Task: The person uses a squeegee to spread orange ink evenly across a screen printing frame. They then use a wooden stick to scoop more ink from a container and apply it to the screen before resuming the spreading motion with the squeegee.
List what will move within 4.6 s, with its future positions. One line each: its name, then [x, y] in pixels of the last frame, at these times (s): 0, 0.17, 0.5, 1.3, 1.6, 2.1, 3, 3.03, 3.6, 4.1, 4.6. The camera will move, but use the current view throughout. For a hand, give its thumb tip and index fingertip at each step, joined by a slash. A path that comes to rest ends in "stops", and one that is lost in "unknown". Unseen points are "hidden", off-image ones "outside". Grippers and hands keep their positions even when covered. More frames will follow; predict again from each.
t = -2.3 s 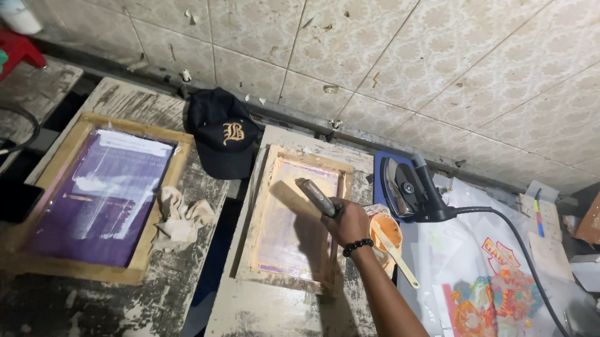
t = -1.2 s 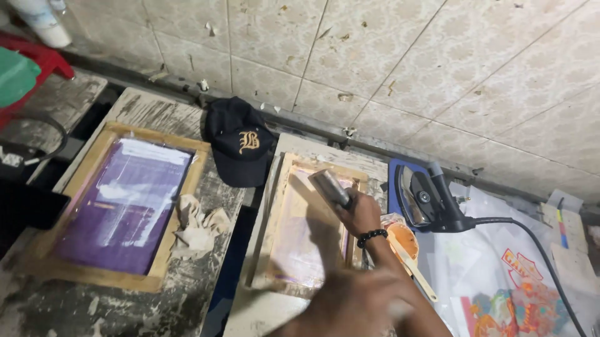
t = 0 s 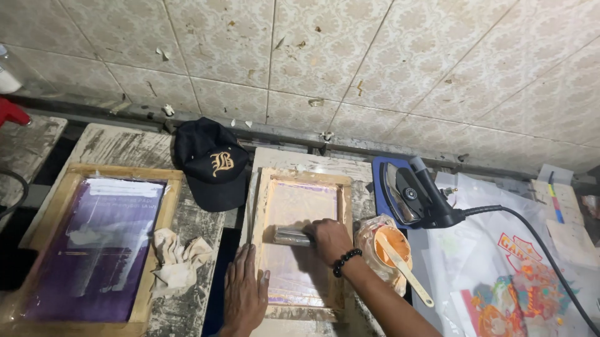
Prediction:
ink-stained squeegee: [298, 236] [302, 218] [301, 243] [304, 213] [302, 243] [301, 212] [302, 195] [301, 193] [297, 243] [302, 235] [295, 243]
right hand: [310, 232]/[309, 232] [313, 216]/[307, 212] [314, 235]/[309, 233] [311, 223]/[307, 212] [313, 242]/[307, 233] [311, 214]/[308, 206] [319, 200]/[311, 197] [317, 196]/[311, 195] [312, 236]/[307, 237] [315, 232]/[306, 229] [306, 236]/[304, 237]

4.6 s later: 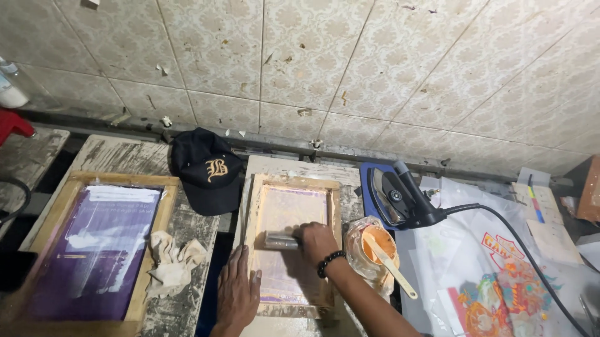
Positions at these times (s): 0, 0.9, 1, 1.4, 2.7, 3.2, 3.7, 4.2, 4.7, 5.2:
ink-stained squeegee: [287, 242] [288, 197] [289, 209] [294, 218] [288, 220] [291, 200] [292, 212] [294, 206] [288, 254] [292, 248]
right hand: [297, 235]/[296, 236] [300, 198]/[300, 201] [298, 209]/[295, 208] [305, 223]/[300, 219] [299, 230]/[297, 221] [304, 197]/[303, 201] [303, 218]/[298, 215] [311, 206]/[302, 206] [302, 246]/[302, 249] [304, 242]/[296, 238]

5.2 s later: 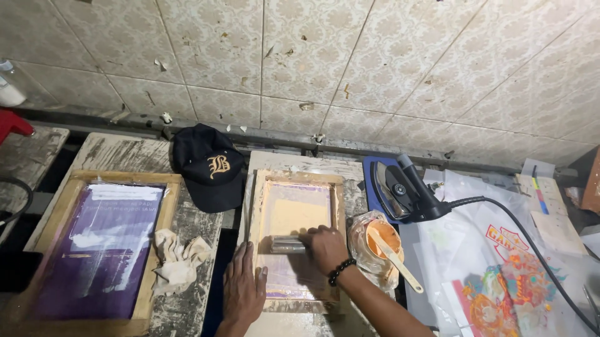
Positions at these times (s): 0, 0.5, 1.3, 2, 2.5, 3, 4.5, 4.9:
ink-stained squeegee: [293, 244] [293, 223] [294, 209] [291, 251] [296, 254] [311, 229] [290, 218] [293, 205]
right hand: [305, 238]/[298, 234] [305, 221]/[302, 218] [309, 206]/[302, 207] [303, 243]/[300, 243] [307, 247]/[300, 243] [321, 248]/[318, 231] [298, 227]/[296, 213] [302, 203]/[301, 210]

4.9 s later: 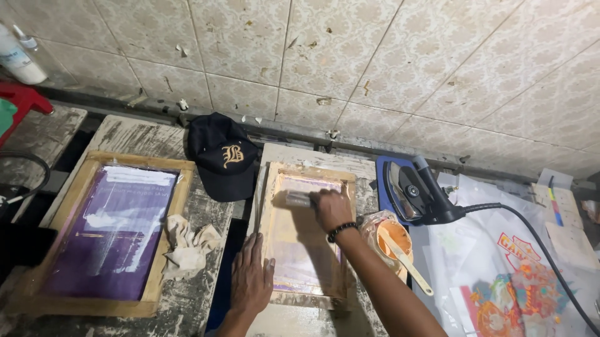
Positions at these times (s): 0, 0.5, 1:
ink-stained squeegee: [304, 199] [299, 251] [347, 253]
left hand: [270, 260]/[260, 235] [271, 277]/[242, 245] [269, 272]/[249, 233]
right hand: [313, 199]/[312, 206] [313, 253]/[307, 248] [349, 276]/[352, 252]

